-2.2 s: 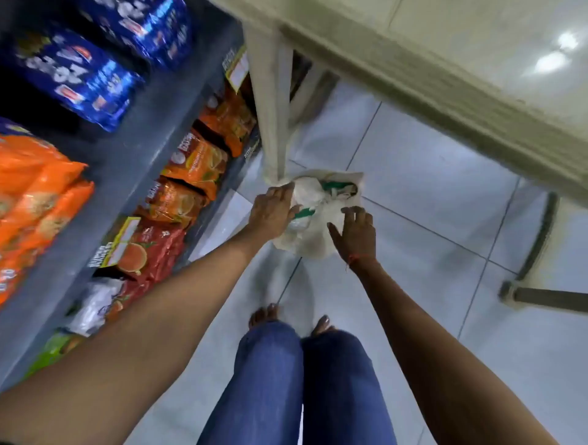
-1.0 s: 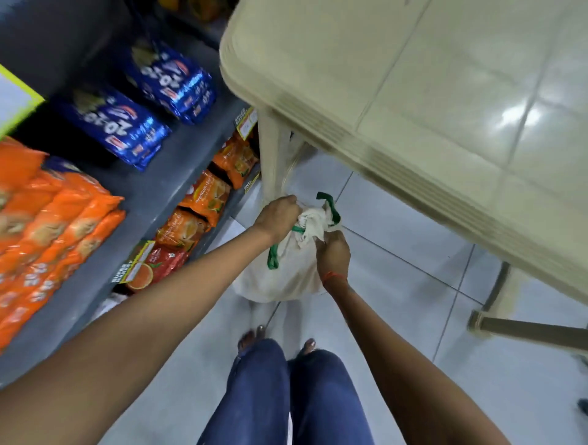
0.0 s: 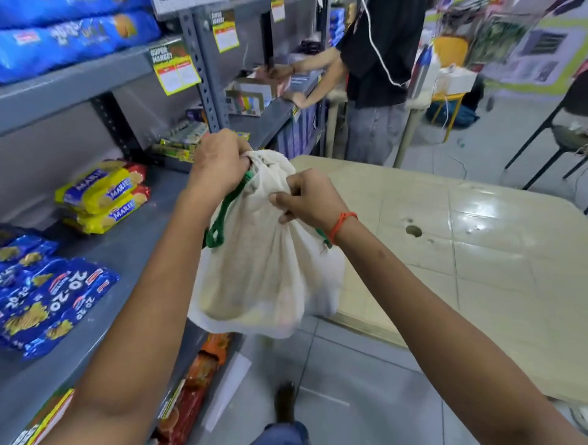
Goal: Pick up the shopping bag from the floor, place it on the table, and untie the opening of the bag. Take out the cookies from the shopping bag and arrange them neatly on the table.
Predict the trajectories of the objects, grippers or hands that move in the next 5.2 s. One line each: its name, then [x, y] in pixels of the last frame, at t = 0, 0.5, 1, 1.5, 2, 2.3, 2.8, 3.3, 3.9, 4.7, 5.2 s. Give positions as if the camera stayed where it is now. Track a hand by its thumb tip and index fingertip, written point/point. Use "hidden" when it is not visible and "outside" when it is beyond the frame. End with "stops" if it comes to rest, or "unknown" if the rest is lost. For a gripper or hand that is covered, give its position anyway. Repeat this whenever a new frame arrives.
white cloth bag with green drawstring: [262, 252] [293, 217] [299, 231] [300, 231] [299, 233] [302, 234] [302, 236] [304, 234] [302, 232] [296, 238] [299, 239]
left hand: [239, 153]/[250, 153] [281, 161]/[282, 166] [281, 209]/[280, 202] [282, 188]/[279, 189] [299, 198]/[301, 197] [281, 188]/[278, 185] [292, 197]/[287, 200] [262, 185]/[254, 184] [299, 222]/[283, 233] [283, 249]/[266, 215] [300, 223]/[296, 208]
right hand: [277, 198]/[300, 201] [317, 174]/[321, 182] [309, 208]/[317, 200] [328, 210]/[333, 214] [312, 203]/[315, 203] [341, 203]/[348, 202] [327, 205]/[326, 204] [360, 206]/[365, 206] [316, 217]/[327, 221] [312, 243]/[323, 210] [302, 208]/[306, 189]

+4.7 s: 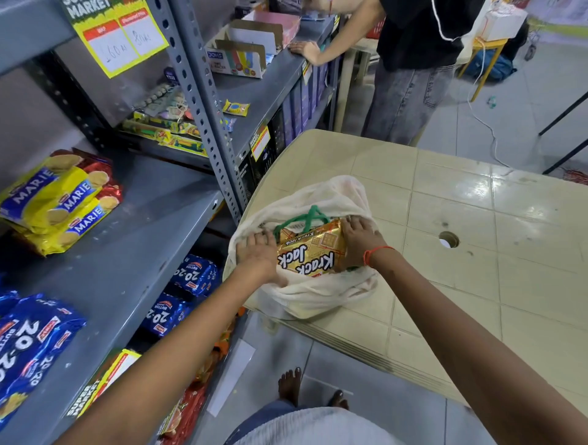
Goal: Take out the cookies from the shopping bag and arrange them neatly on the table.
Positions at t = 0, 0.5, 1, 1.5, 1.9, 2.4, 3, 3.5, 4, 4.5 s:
gold Krack Jack biscuit pack: [311, 251] [324, 220] [391, 215] [428, 286] [424, 289] [418, 291] stops
gold Krack Jack biscuit pack: hidden [315, 248] [315, 248] [315, 248] [315, 248] [315, 244] [310, 246] [350, 196] [465, 261] [480, 314]
left hand: [293, 276]/[271, 228] [316, 250]/[311, 224] [390, 197]/[366, 191] [418, 282]/[417, 275] [408, 268]/[411, 267] [293, 227]/[293, 212] [288, 225]/[279, 224] [326, 203]/[309, 189] [460, 263]/[459, 253] [472, 310]/[469, 301]
right hand: [329, 266]/[343, 218] [321, 234]/[326, 205] [415, 211]/[410, 215] [443, 286]/[440, 284] [432, 261]/[435, 256] [326, 227]/[323, 213] [311, 246]/[312, 221] [354, 192]/[357, 191] [495, 256]/[492, 257] [509, 318]/[504, 308]

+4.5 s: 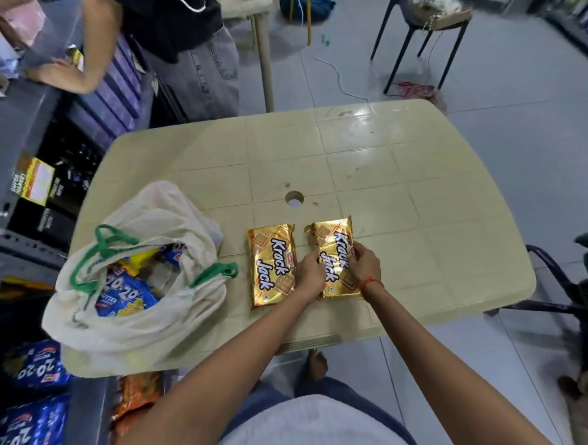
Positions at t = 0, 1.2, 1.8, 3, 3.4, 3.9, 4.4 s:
white cloth bag with green drawstring: [138, 275] [150, 278] [163, 279] stops
yellow Marie biscuit pack: [140, 261] [135, 245] [146, 245] [210, 229] [277, 213] [307, 228] [408, 250]
left hand: [321, 261]/[320, 252] [103, 256]/[106, 221] [128, 242]/[114, 220] [197, 222]/[190, 208] [267, 201]/[259, 198] [297, 208]/[275, 219] [397, 255]/[384, 229]
right hand: [349, 254]/[347, 245] [145, 251]/[158, 238] [135, 240]/[166, 236] [217, 216]/[229, 220] [278, 201]/[290, 203] [300, 210]/[320, 211] [409, 243]/[422, 247]

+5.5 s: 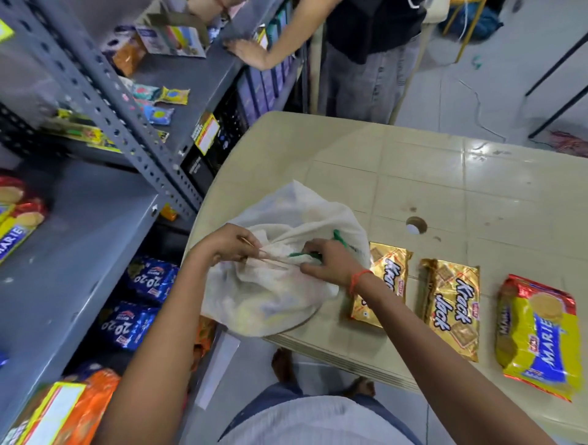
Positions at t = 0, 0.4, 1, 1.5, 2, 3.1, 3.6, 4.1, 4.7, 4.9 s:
white cloth bag with green drawstring: [280, 261] [281, 261] [280, 259] [275, 270] [273, 241] stops
yellow Marie biscuit pack: hidden hidden [290, 281] [299, 296] [299, 243] [291, 240] [292, 230] [383, 238] [453, 223] [452, 222]
left hand: [257, 256]/[254, 253] [229, 255]/[234, 250] [249, 262]/[268, 233] [238, 282]/[226, 250] [248, 249]/[227, 223] [299, 266]/[279, 231] [313, 213]/[284, 205] [407, 210]/[370, 213] [443, 220]/[445, 206] [437, 223]/[435, 207]
right hand: [301, 267]/[305, 263] [272, 280]/[296, 287] [289, 312]/[297, 299] [287, 321]/[300, 317] [290, 268]/[310, 237] [304, 249]/[299, 250] [334, 215]/[322, 228] [400, 210]/[388, 232] [467, 222]/[468, 217] [461, 225]/[470, 217]

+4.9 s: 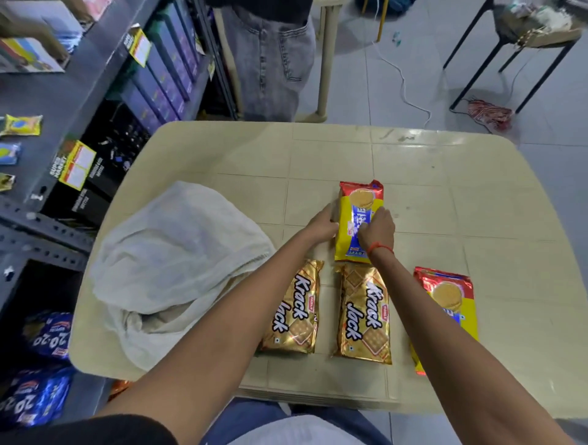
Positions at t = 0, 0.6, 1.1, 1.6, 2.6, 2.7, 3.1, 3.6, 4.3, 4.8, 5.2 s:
white cloth bag with green drawstring: [176, 271] [182, 273] [180, 262] [152, 271] [152, 271] [152, 271] [152, 271] [166, 268] [186, 253] [189, 252] [180, 252]
blue 20-20 cookie pack: [155, 305] [155, 305] [154, 274] [143, 285] [208, 224] [230, 217] [295, 214] stops
blue 20-20 cookie pack: hidden [194, 247] [194, 247] [194, 247] [194, 247] [194, 247] [194, 247] [203, 244] [203, 227] [191, 232] [186, 231]
left hand: [340, 228]/[340, 209] [159, 283]/[165, 247] [120, 266]/[125, 255] [149, 316]/[120, 267] [192, 224]/[196, 220] [218, 216]/[223, 212] [281, 222]/[286, 210] [191, 248]/[196, 243] [190, 234]/[177, 214] [185, 238]/[167, 208] [169, 241]/[162, 225]
right hand: [365, 224]/[375, 214] [211, 276]/[209, 255] [165, 269]/[175, 256] [134, 292]/[157, 292] [224, 233]/[222, 223] [247, 226]/[253, 212] [299, 226]/[308, 208] [212, 251]/[208, 259] [199, 233]/[224, 211] [205, 227]/[219, 226] [212, 229]/[216, 222]

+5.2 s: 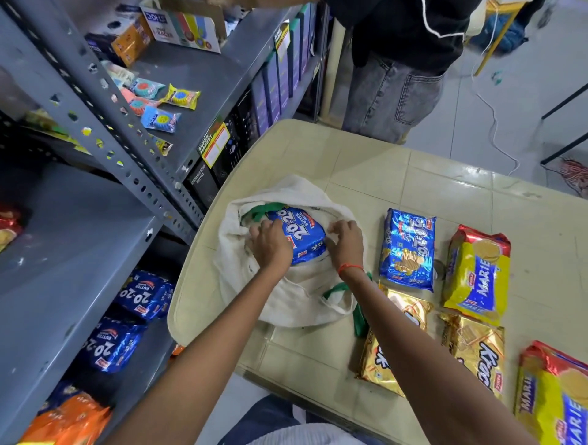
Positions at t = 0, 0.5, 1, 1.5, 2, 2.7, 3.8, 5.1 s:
yellow Marie biscuit pack: [554, 399] [554, 399] [554, 399] [554, 399] [554, 399] [554, 399] [530, 327] [499, 270]
blue 20-20 cookie pack: [299, 235] [297, 235] [293, 248] [358, 256] [530, 293] [549, 297] outside outside
left hand: [283, 240]/[278, 223] [300, 257]/[289, 243] [273, 232]/[263, 239] [347, 274]/[345, 255] [519, 310]/[520, 289] [546, 316]/[538, 289] [533, 309]/[536, 309] outside/[571, 256]
right hand: [326, 239]/[329, 233] [316, 250]/[320, 241] [299, 224]/[316, 248] [368, 264]/[375, 257] [543, 309]/[547, 295] [567, 322]/[568, 310] [562, 311]/[566, 305] outside

